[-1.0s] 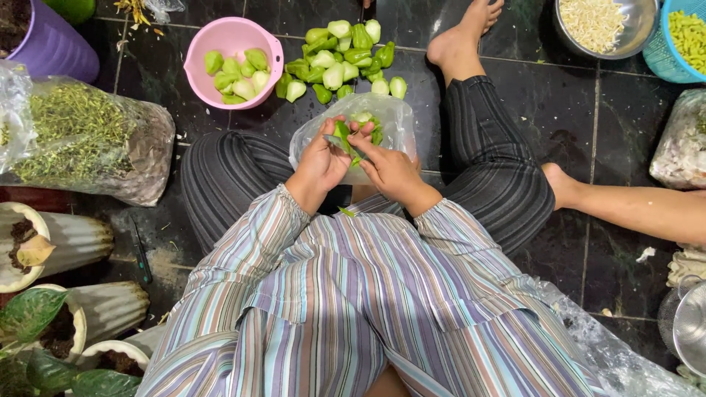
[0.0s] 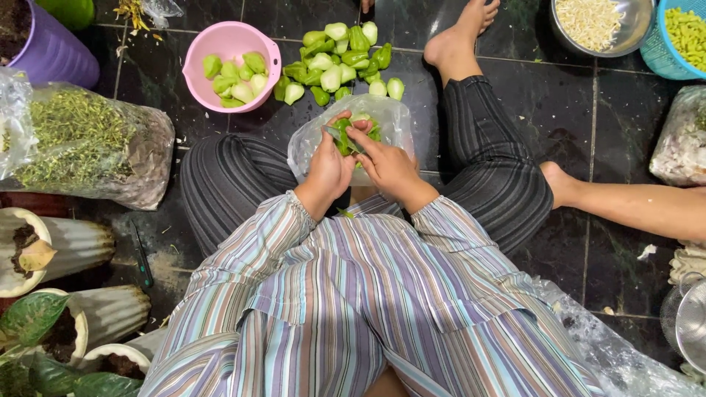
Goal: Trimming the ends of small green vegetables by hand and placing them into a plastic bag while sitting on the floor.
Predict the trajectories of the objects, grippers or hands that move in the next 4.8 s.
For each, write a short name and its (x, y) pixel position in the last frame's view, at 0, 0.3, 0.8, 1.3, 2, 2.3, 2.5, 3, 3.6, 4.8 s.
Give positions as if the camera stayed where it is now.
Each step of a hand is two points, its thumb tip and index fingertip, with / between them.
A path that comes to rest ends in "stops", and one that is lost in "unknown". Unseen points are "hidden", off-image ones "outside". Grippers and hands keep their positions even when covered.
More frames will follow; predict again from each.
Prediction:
small green chayote: (341, 131) (340, 130) (340, 130) (349, 128) (344, 133) (346, 134) (336, 135) (329, 123) (335, 118) (336, 124)
small paring knife: (344, 138) (342, 142) (344, 138) (352, 133) (353, 129) (354, 129) (363, 117) (361, 119) (352, 138) (351, 138)
left hand: (322, 126)/(349, 111) (306, 126)/(347, 109) (315, 126)/(348, 113) (329, 120)/(359, 109) (325, 120)/(348, 115) (331, 120)/(353, 115) (323, 120)/(345, 113) (319, 114)/(327, 99) (323, 116)/(331, 102) (324, 119)/(331, 114)
right hand: (359, 157)/(348, 129) (359, 158)/(346, 129) (358, 156)/(348, 127) (364, 150)/(355, 122) (366, 149)/(355, 120) (367, 146)/(355, 122) (373, 138)/(363, 113) (372, 143)/(372, 113) (366, 151)/(351, 126) (367, 152)/(350, 127)

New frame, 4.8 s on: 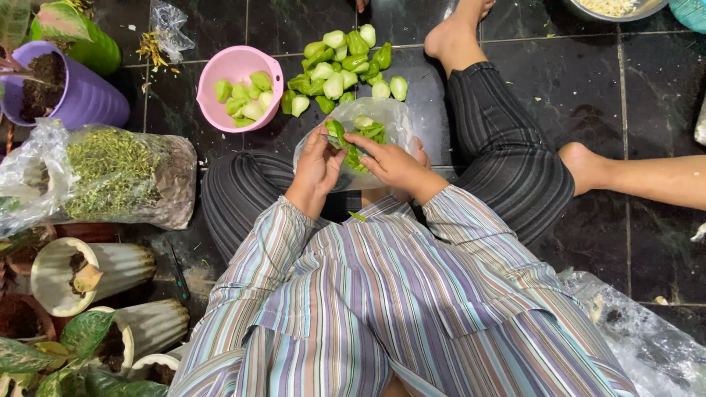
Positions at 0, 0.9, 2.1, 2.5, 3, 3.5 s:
small paring knife: (345, 144) (347, 144) (350, 134) (348, 136) (349, 132) (347, 130)
right hand: (363, 156)/(344, 134) (362, 150)/(342, 123) (365, 149)/(349, 124) (366, 149)/(350, 121) (366, 145)/(349, 120) (356, 142)/(343, 121)

